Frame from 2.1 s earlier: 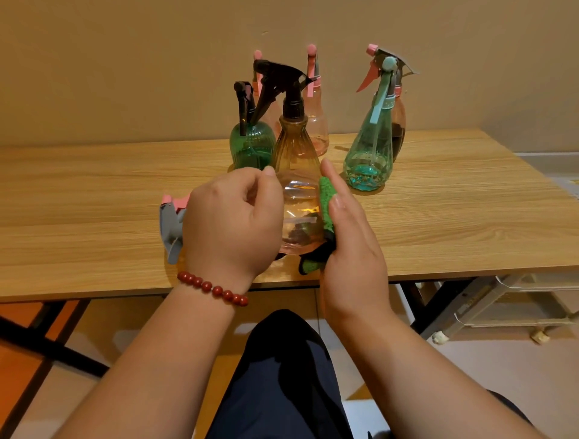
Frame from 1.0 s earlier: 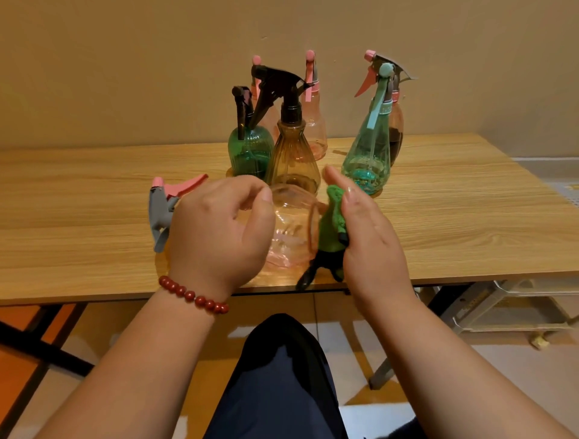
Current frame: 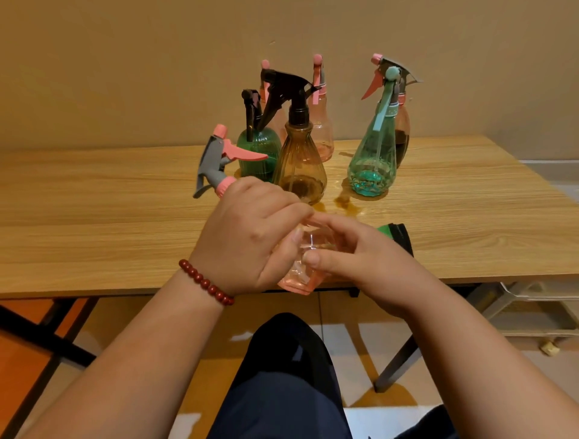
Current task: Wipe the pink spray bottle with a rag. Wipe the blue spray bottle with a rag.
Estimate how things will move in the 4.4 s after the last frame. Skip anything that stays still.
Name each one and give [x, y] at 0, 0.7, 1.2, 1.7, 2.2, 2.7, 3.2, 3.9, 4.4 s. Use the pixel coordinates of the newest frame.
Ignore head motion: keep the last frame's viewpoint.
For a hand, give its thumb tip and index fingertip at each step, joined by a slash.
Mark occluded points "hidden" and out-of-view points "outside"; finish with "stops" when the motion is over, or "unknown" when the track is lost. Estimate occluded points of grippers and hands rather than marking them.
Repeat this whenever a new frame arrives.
pink conical spray bottle: [303, 249] [337, 191] [466, 166] [457, 139] [443, 116] [439, 110] stops
green rag with black edge: [394, 235] [394, 235] [390, 246] [424, 225] [434, 204] [435, 201] [438, 198] [442, 196] [443, 196]
left hand: [300, 222]/[305, 209] [340, 194]/[335, 166] [401, 230]/[384, 202] [440, 218]/[425, 195] [447, 198]/[433, 176] [445, 195]/[430, 176] [446, 195]/[431, 176] [446, 196]/[430, 176] [422, 198]/[411, 185]
right hand: [299, 261]/[293, 216] [330, 267]/[353, 193] [432, 209]/[469, 163] [442, 173]/[467, 141] [436, 150]/[451, 128] [436, 140]/[449, 117] [425, 137]/[446, 125] [427, 135]/[455, 121] [416, 147]/[428, 139]

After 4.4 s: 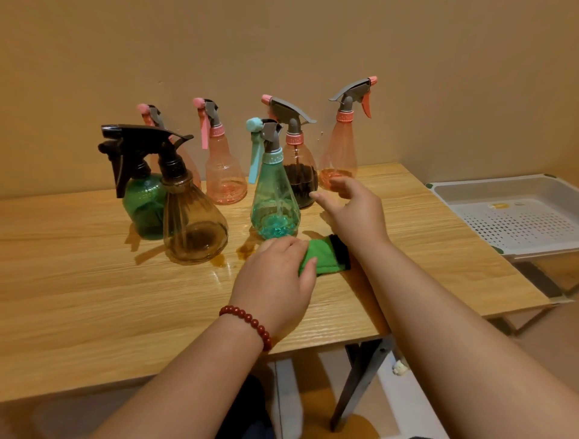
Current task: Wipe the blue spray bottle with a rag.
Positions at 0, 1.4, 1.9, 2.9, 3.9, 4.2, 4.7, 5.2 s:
blue-green spray bottle with light blue trigger: [274, 190] [188, 257] [184, 254] [187, 251] [174, 247] [181, 250] [183, 262] [182, 264]
green rag with black edge: [323, 255] [286, 284] [273, 273] [174, 269] [157, 282] [156, 260] [152, 250] [148, 265]
left hand: [314, 251]/[309, 233] [166, 277]/[166, 254] [164, 270]/[163, 238] [138, 257]/[158, 217] [123, 257]/[124, 220] [132, 257]/[136, 215] [140, 268]/[139, 224] [135, 269]/[137, 227]
right hand: [312, 191]/[329, 179] [146, 335]/[210, 238] [259, 280]/[272, 252] [189, 280]/[183, 241] [170, 286]/[172, 248] [171, 264]/[176, 228] [157, 255]/[162, 224] [154, 268]/[155, 236]

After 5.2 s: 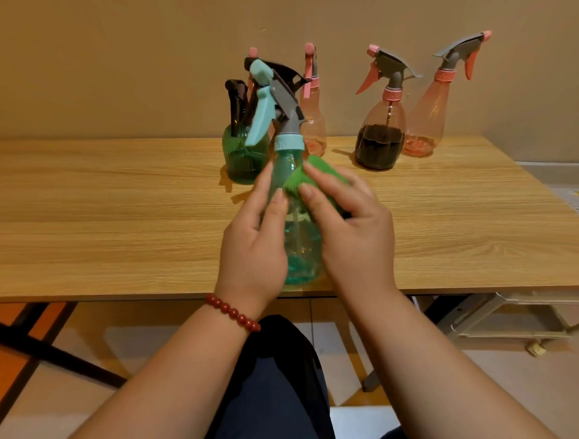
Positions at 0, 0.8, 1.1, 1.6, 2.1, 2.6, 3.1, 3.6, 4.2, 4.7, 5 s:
blue-green spray bottle with light blue trigger: [291, 201] [290, 173] [280, 163] [284, 174] [276, 158] [295, 162] [312, 179] [316, 197] [320, 191] [299, 165] [300, 169]
green rag with black edge: [315, 179] [322, 177] [332, 210] [340, 201] [341, 214] [358, 197] [350, 164] [343, 170] [345, 171] [348, 208] [333, 185]
left hand: [280, 190]/[278, 155] [300, 189]/[277, 133] [279, 173]/[264, 123] [281, 183]/[262, 136] [272, 165]/[247, 120] [278, 164]/[265, 131] [302, 186]/[298, 133] [306, 209]/[306, 157] [314, 199]/[311, 150] [283, 170]/[270, 124] [294, 187]/[283, 131]
right hand: [301, 189]/[307, 159] [322, 176]/[321, 153] [329, 212]/[326, 190] [340, 194]/[336, 185] [326, 211]/[327, 203] [360, 191]/[354, 183] [333, 171]/[331, 146] [330, 180]/[334, 149] [339, 173]/[338, 147] [338, 224]/[348, 185] [327, 188]/[327, 158]

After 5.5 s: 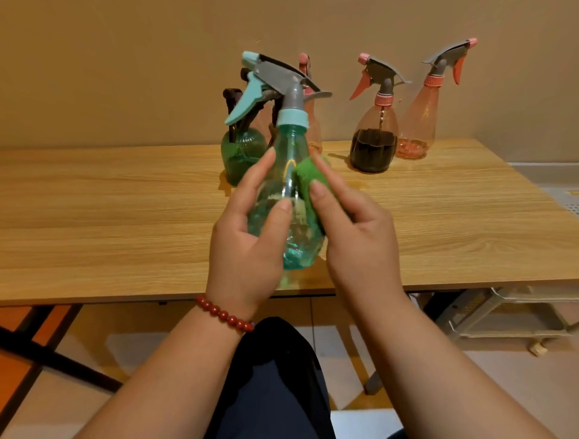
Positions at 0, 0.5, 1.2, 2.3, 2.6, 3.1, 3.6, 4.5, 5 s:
blue-green spray bottle with light blue trigger: [289, 181] [271, 175] [266, 153] [284, 169] [295, 161] [300, 167] [303, 179] [296, 173] [295, 183]
green rag with black edge: [311, 181] [307, 213] [325, 202] [330, 187] [345, 176] [322, 153] [318, 141] [326, 184] [333, 213]
left hand: [286, 198]/[277, 149] [263, 185]/[252, 139] [278, 165]/[239, 119] [296, 189]/[264, 140] [295, 177]/[280, 129] [293, 195]/[286, 143] [302, 208]/[292, 155] [307, 198]/[278, 143] [291, 205]/[278, 157]
right hand: [310, 187]/[310, 151] [302, 231]/[303, 190] [320, 217]/[336, 169] [340, 186]/[331, 173] [343, 182]/[348, 147] [320, 164]/[319, 125] [322, 149]/[320, 104] [334, 188]/[328, 148] [335, 224]/[340, 177]

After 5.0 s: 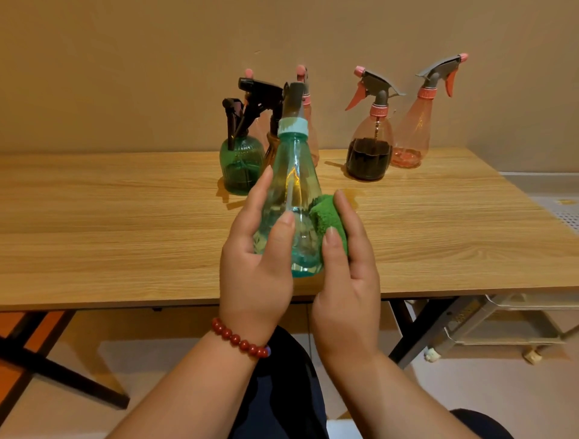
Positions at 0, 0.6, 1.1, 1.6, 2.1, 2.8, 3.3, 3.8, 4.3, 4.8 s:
blue-green spray bottle with light blue trigger: [292, 192] [298, 183] [285, 177] [283, 180] [284, 186] [281, 193] [280, 190] [267, 173] [269, 175] [264, 196]
green rag with black edge: [328, 221] [333, 199] [333, 198] [318, 202] [313, 207] [302, 189] [311, 209] [324, 221] [331, 213] [324, 215]
left hand: [288, 213]/[275, 166] [296, 202]/[279, 157] [293, 197]/[265, 154] [276, 192]/[264, 151] [278, 209]/[265, 160] [279, 210]/[263, 158] [265, 198]/[259, 157] [256, 180]/[234, 143] [291, 178]/[235, 133] [274, 201]/[277, 167]
right hand: [330, 232]/[335, 186] [348, 205]/[344, 160] [340, 205]/[339, 164] [324, 220]/[320, 171] [318, 224]/[315, 176] [303, 200]/[304, 150] [313, 222]/[311, 177] [319, 244]/[337, 187] [319, 231]/[331, 184] [320, 231]/[317, 190]

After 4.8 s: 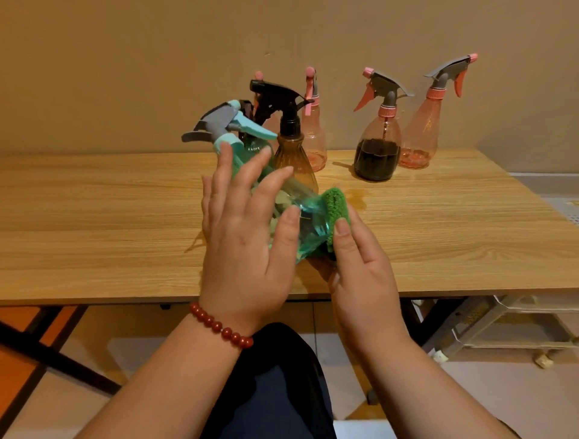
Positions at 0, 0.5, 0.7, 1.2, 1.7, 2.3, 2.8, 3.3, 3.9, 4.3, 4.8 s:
blue-green spray bottle with light blue trigger: [276, 195] [278, 233] [280, 243] [285, 229] [298, 229] stops
green rag with black edge: [335, 214] [307, 220] [300, 232] [329, 229] [329, 222] [324, 239] [322, 242] [320, 238] [320, 241] [324, 233] [331, 231]
left hand: [286, 199]/[289, 166] [260, 209]/[277, 200] [261, 216]/[274, 212] [281, 225]/[289, 193] [293, 200]/[307, 192] [288, 200]/[303, 196] [287, 201]/[302, 198] stops
right hand: [331, 229]/[328, 190] [304, 225]/[299, 199] [297, 235]/[295, 205] [326, 232]/[330, 199] [329, 219]/[333, 194] [320, 239]/[319, 231] [317, 244]/[316, 237] [317, 241]/[314, 234] [320, 247]/[314, 239] [327, 235]/[323, 227] [330, 232]/[327, 226]

